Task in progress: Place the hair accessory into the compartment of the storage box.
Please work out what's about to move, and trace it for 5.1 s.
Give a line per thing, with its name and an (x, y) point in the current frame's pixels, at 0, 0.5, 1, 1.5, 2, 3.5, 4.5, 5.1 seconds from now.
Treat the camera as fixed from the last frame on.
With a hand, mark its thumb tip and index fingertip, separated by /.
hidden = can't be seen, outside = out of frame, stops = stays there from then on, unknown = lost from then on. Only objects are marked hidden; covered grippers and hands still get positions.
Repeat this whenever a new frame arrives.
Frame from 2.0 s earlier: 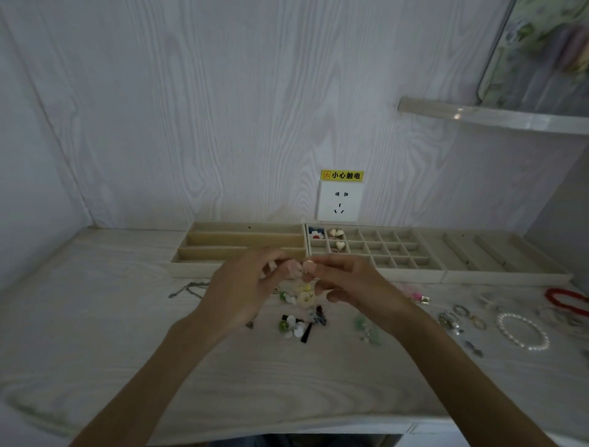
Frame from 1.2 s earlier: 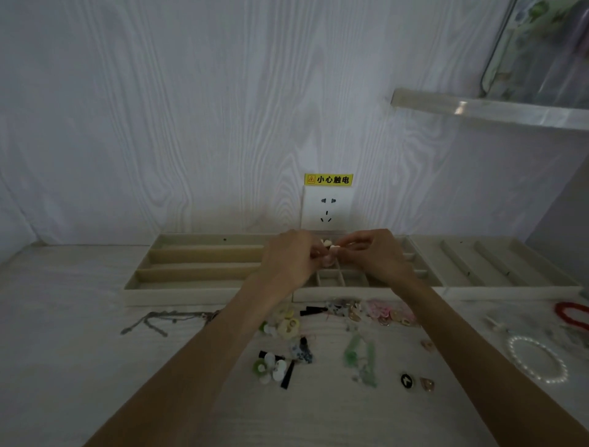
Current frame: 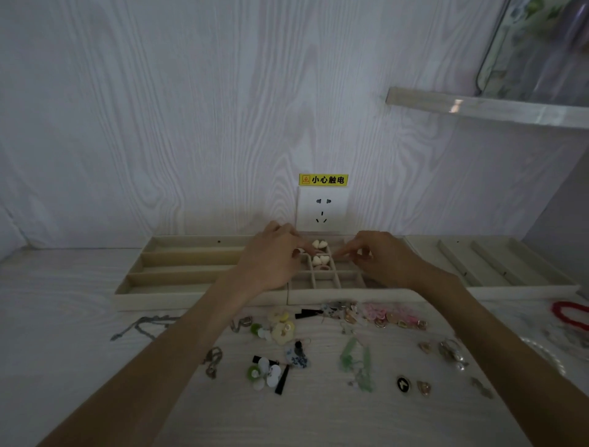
pink bow accessory: (375, 312) (375, 312) (375, 312) (375, 312) hidden (374, 312) (309, 302) (297, 304)
green and white petal earring: (263, 373) (263, 373) (263, 373) (263, 373) (263, 373) (250, 360) (263, 366) (263, 366)
left hand: (299, 251)/(318, 248) (304, 252)/(319, 241) (310, 255)/(322, 243) (307, 256)/(318, 237) (248, 310)/(267, 295) (254, 349)/(259, 341) (312, 276)/(320, 300) (301, 313)/(308, 282)
right hand: (347, 253)/(330, 252) (354, 251)/(325, 234) (343, 261)/(318, 243) (347, 256)/(321, 240) (316, 325)/(300, 306) (380, 306)/(377, 303) (313, 314)/(316, 305) (312, 288)/(294, 279)

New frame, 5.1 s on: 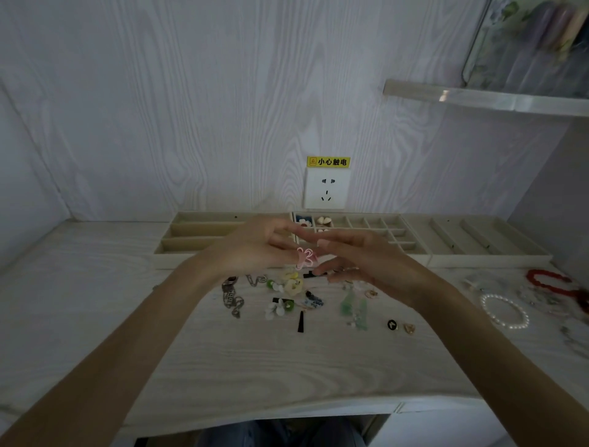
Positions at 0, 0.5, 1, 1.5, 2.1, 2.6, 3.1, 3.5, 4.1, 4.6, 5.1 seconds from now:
pink bow accessory: (306, 257) (266, 281) (296, 241) (312, 219) (323, 233) (330, 243) stops
pink bow accessory: hidden (400, 280) (400, 280) (400, 280) (400, 280) (400, 280) (400, 280) (400, 280) (400, 280) (406, 277) (371, 239)
left hand: (310, 262)/(316, 239) (268, 283)/(275, 275) (301, 240)/(312, 231) (313, 223)/(313, 210) (320, 235)/(323, 230) (336, 242)/(329, 252) (319, 235)/(327, 242) (321, 239)/(320, 248) (321, 241)/(331, 244) (338, 224)/(349, 230) (348, 233)/(360, 255)
right hand: (319, 243)/(304, 237) (286, 277)/(286, 279) (331, 250)/(324, 248) (316, 218)/(316, 214) (323, 236)/(323, 230) (330, 245)/(325, 242) (343, 241)/(328, 240) (331, 244)/(326, 244) (373, 232)/(369, 230) (398, 275)/(403, 281) (376, 236)/(368, 236)

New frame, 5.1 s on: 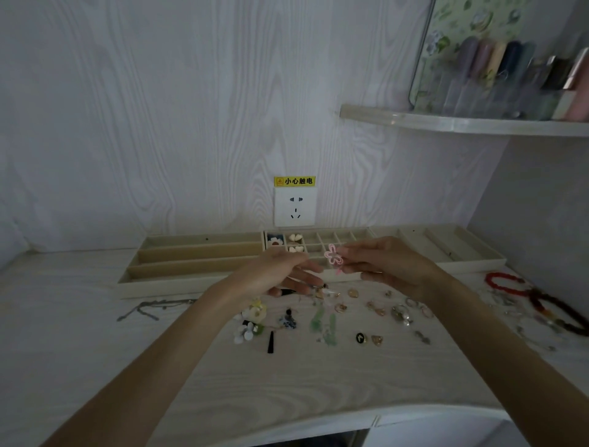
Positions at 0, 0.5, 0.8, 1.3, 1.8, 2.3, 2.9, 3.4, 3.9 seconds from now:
pink bow accessory: (334, 255) (290, 239) (294, 244) (296, 252) (300, 259) (298, 261) (300, 265) stops
left hand: (312, 251)/(325, 272) (278, 228)/(291, 257) (290, 230)/(292, 229) (297, 251)/(298, 242) (299, 263)/(301, 259) (285, 255)/(291, 260) (284, 255)/(295, 256) (292, 256)/(295, 263) (293, 257)/(296, 265)
right hand: (338, 252)/(332, 252) (294, 237)/(293, 237) (292, 236)/(289, 236) (311, 249)/(306, 237) (299, 262)/(296, 247) (300, 263)/(293, 246) (314, 238)/(306, 237) (325, 251)/(295, 252) (319, 254)/(294, 254)

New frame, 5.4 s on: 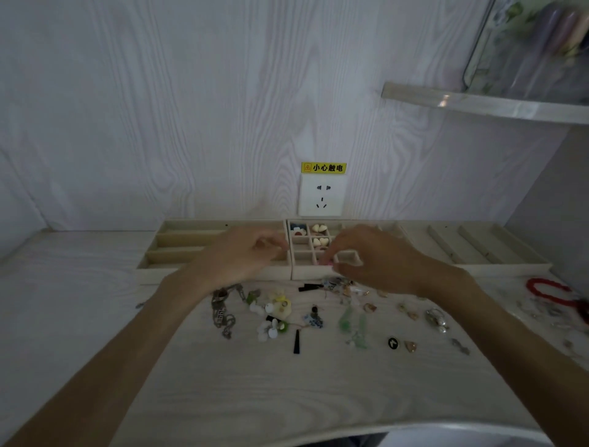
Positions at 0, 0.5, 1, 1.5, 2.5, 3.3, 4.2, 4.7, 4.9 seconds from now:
yellow flower earring: (281, 299) (274, 298) (285, 271) (302, 235) (302, 240) (304, 244) stops
yellow flower earring: (282, 309) (282, 309) (282, 309) (282, 309) (282, 309) (273, 315) (299, 245) (313, 228) (305, 240)
left hand: (284, 244)/(296, 246) (253, 295)/(269, 288) (288, 276)/(289, 267) (307, 238)/(304, 231) (274, 255)/(279, 251) (265, 258)/(266, 259) (288, 246)/(292, 239) (267, 238)/(271, 232) (265, 241)/(271, 234)
right hand: (331, 265)/(316, 260) (279, 297)/(267, 285) (282, 262)/(282, 279) (301, 240)/(301, 232) (300, 237)/(303, 231) (256, 324)/(258, 308) (301, 227)/(293, 237) (310, 229)/(311, 218) (302, 242)/(302, 232)

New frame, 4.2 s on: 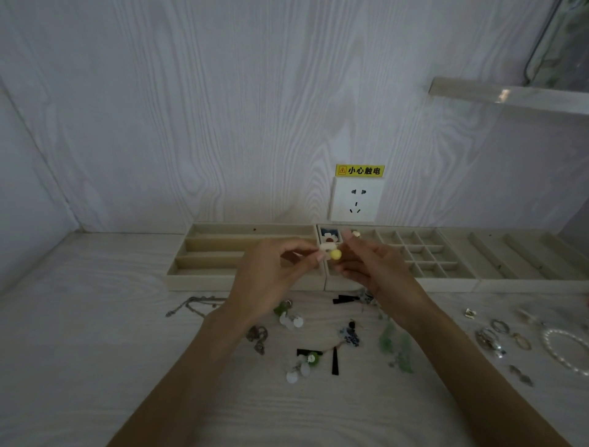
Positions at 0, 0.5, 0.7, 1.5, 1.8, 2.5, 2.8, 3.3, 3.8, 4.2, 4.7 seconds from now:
yellow flower earring: (334, 254) (346, 234) (338, 247) (337, 250) (338, 250) (340, 250) (340, 250) (340, 252) (342, 248) (338, 251) (339, 252)
left hand: (327, 256)/(330, 248) (301, 246)/(305, 239) (299, 249)/(305, 242) (307, 230)/(325, 225) (325, 239)/(336, 237) (326, 243)/(340, 241) (324, 242)/(340, 240) (324, 236)/(339, 245) (306, 212)/(323, 214) (315, 235)/(327, 234) (325, 234)/(333, 241)
right hand: (341, 236)/(330, 246) (346, 237)/(346, 224) (336, 250)/(336, 239) (362, 237)/(343, 235) (369, 247)/(338, 239) (345, 246)/(333, 244) (363, 239)/(343, 240) (366, 245)/(333, 240) (380, 231)/(359, 227) (359, 248)/(327, 235) (342, 247)/(333, 243)

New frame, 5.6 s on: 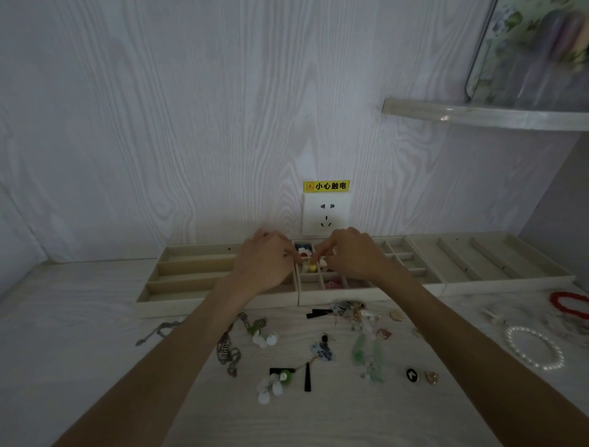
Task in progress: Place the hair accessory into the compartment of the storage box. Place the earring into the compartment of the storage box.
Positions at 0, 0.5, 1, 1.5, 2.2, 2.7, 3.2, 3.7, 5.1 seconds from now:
green and white petal earring: (273, 386) (273, 386) (281, 382) (286, 369) (236, 338) (282, 344) (279, 349) stops
black tassel earring with patterned charm: (338, 310) (338, 310) (338, 310) (338, 310) (338, 310) (322, 324) (324, 276) (335, 219) (335, 249)
left hand: (289, 252)/(305, 257) (262, 303)/(282, 293) (280, 392)/(277, 375) (297, 383)/(300, 357) (243, 345)/(242, 331) (292, 349)/(297, 332) (291, 296)/(301, 267) (313, 243)/(320, 246) (310, 282)/(316, 273)
right hand: (327, 256)/(308, 260) (323, 310)/(309, 300) (278, 386)/(267, 370) (279, 370)/(285, 365) (342, 305)/(333, 297) (322, 319)/(323, 319) (320, 254)/(324, 273) (354, 192)/(342, 201) (354, 228)/(347, 226)

